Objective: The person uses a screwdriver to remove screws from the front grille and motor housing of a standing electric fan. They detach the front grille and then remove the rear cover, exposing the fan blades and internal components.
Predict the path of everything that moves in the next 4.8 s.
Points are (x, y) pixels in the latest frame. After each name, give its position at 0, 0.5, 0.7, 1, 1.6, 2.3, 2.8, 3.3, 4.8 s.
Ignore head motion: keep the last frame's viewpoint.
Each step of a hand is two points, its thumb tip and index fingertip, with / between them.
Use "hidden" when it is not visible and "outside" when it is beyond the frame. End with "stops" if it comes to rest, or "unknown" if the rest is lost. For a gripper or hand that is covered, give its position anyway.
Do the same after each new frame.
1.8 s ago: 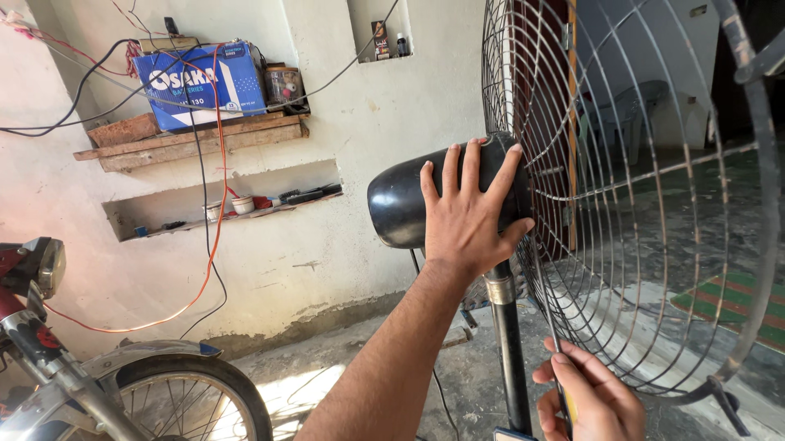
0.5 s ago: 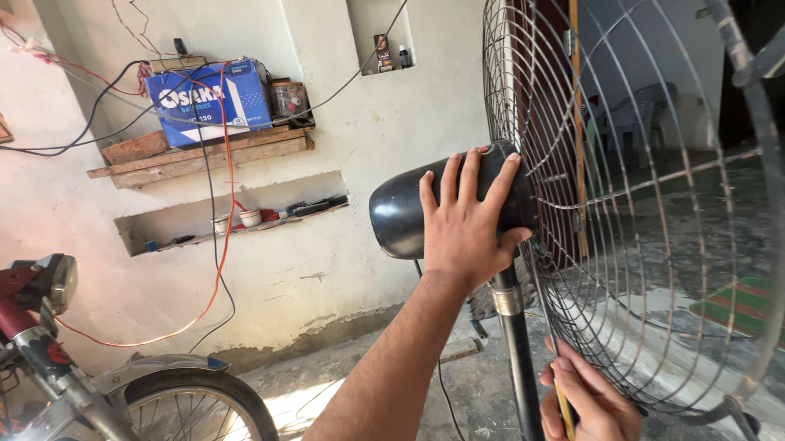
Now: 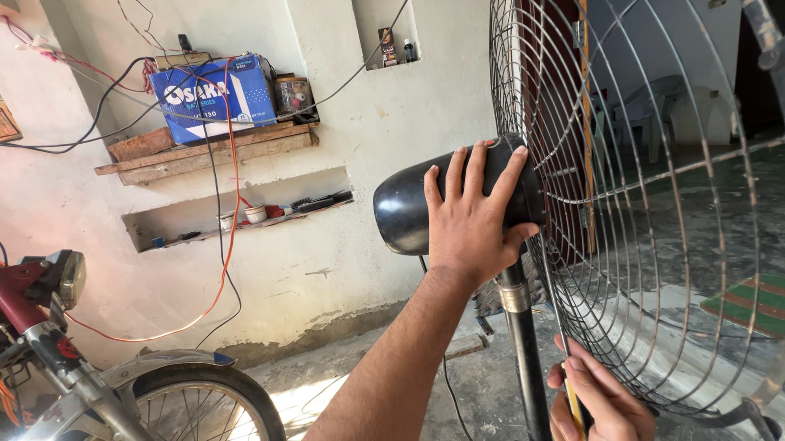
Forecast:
yellow and black screwdriver: (565, 347) (563, 352) (566, 353) (561, 347) (564, 352) (557, 346) (565, 346) (551, 337) (559, 337)
right hand: (572, 372)/(559, 347) (567, 369)/(558, 346) (569, 374)/(560, 349) (562, 367)/(560, 340) (581, 382)/(567, 357) (568, 356)/(550, 337) (565, 360)/(560, 337) (556, 352)/(550, 327) (548, 362)/(558, 331)

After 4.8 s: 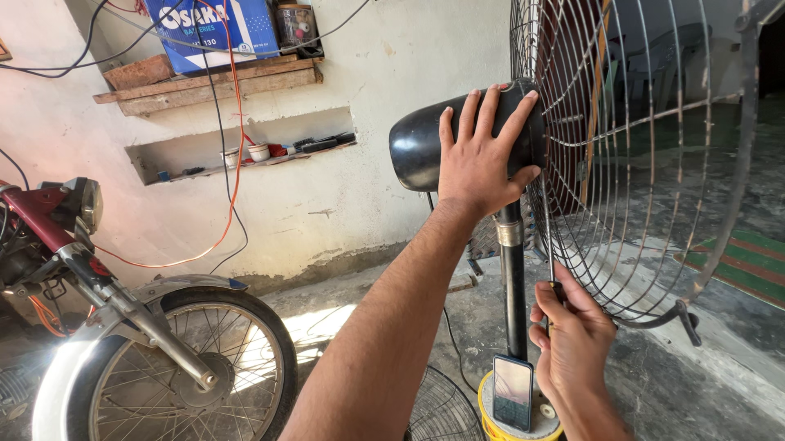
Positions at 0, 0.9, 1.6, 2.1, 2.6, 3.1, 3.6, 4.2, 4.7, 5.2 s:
yellow and black screwdriver: (552, 267) (553, 262) (552, 261) (553, 262) (546, 264) (547, 262) (553, 277) (551, 259) (548, 272) (547, 251)
right hand: (539, 287)/(552, 262) (558, 283)/(554, 275) (556, 278)/(554, 269) (557, 282)/(556, 273) (535, 285)/(545, 270) (552, 289)/(552, 275) (556, 301)/(557, 284) (558, 290)/(549, 272) (555, 306)/(544, 287) (555, 290)/(556, 268)

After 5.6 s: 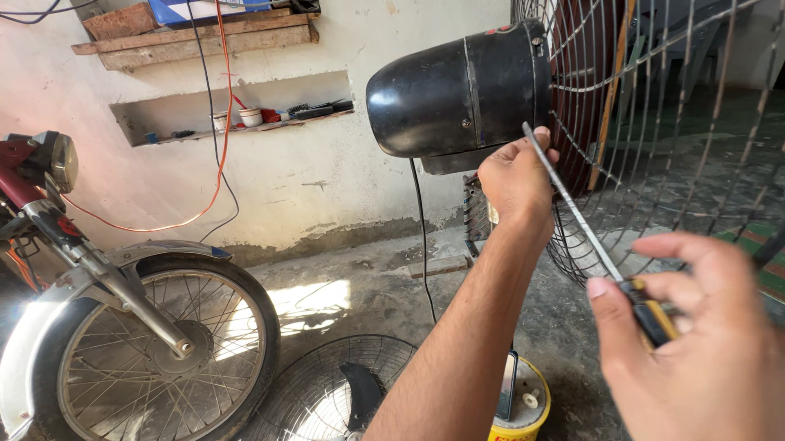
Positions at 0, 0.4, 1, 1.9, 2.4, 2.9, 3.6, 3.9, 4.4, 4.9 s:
yellow and black screwdriver: (604, 255) (536, 237) (535, 242) (538, 240) (542, 239) (545, 241) (545, 239) (533, 236) (528, 233) (558, 234)
right hand: (597, 286)/(644, 245) (541, 272)/(538, 236) (550, 255)/(543, 218) (552, 256)/(547, 219) (552, 252)/(545, 216) (553, 250)/(539, 227) (556, 252)/(541, 226) (565, 245)/(526, 227) (517, 264)/(528, 221) (581, 244)/(555, 227)

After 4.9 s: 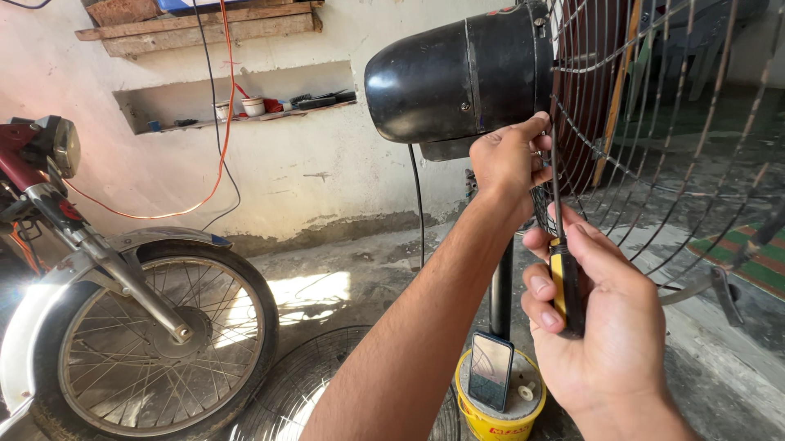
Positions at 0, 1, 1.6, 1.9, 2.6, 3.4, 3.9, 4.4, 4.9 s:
yellow and black screwdriver: (558, 220) (554, 240) (550, 240) (551, 237) (550, 243) (509, 253) (539, 269) (545, 268) (532, 266)
left hand: (544, 116)/(546, 131) (540, 116)/(543, 130) (538, 117)/(541, 137) (543, 114)/(540, 140) (538, 116)/(538, 139) (494, 206)/(501, 208) (500, 277)/(502, 268) (500, 282)/(503, 270) (487, 283)/(492, 269)
right hand: (581, 230)/(555, 214) (577, 243)/(548, 226) (576, 244)/(548, 226) (578, 245)/(547, 224) (578, 245)/(544, 228) (515, 267)/(500, 250) (506, 284)/(503, 274) (521, 275)/(514, 277) (512, 280)/(505, 284)

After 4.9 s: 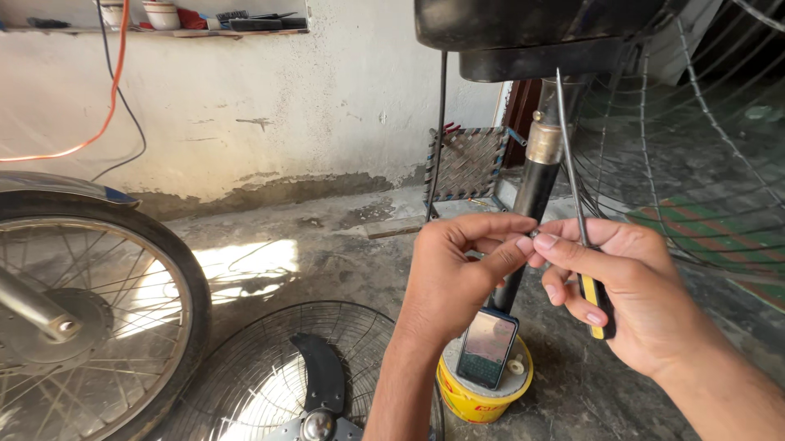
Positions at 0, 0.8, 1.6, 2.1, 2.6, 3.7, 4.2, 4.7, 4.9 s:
yellow and black screwdriver: (581, 223) (577, 313) (583, 321) (536, 315) (507, 311) hidden (524, 324) (542, 327) (537, 318)
small metal screw: (534, 234) (537, 318) (547, 325) hidden hidden hidden hidden hidden hidden
left hand: (529, 245)/(531, 226) (504, 305)/(504, 303) (498, 276)/(502, 290) (511, 281)/(514, 295) (512, 252)/(520, 273) (480, 254)/(489, 271) (476, 268)/(484, 282) (470, 288)/(456, 279) (481, 290)/(460, 284)
right hand: (555, 242)/(538, 247) (549, 328)/(538, 321) (555, 336)/(549, 325) (520, 319)/(519, 316) (500, 329)/(498, 329) (503, 330)/(502, 333) (512, 331)/(508, 327) (504, 341)/(505, 325) (499, 330)/(502, 320)

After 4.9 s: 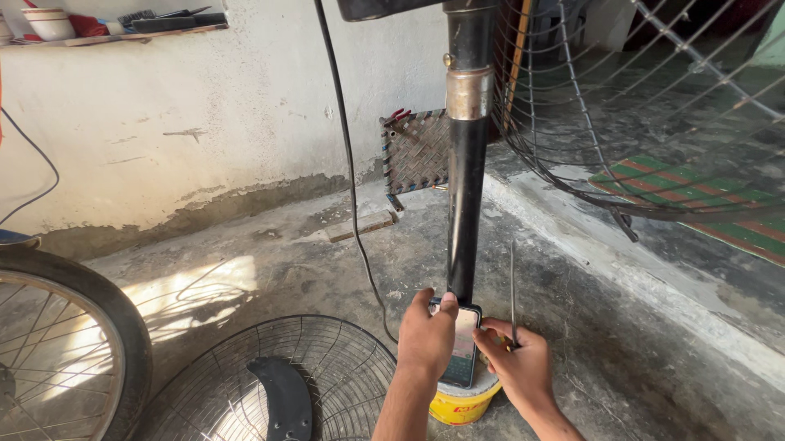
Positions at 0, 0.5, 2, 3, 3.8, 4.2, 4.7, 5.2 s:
yellow and black screwdriver: (514, 316) (513, 312) (555, 246) outside hidden hidden hidden hidden
left hand: (448, 296)/(426, 291) (444, 291)/(428, 293) (531, 197)/(523, 171) unknown
right hand: (476, 336)/(478, 323) (474, 335)/(478, 323) (568, 264)/(535, 271) (768, 234)/(692, 157) unknown

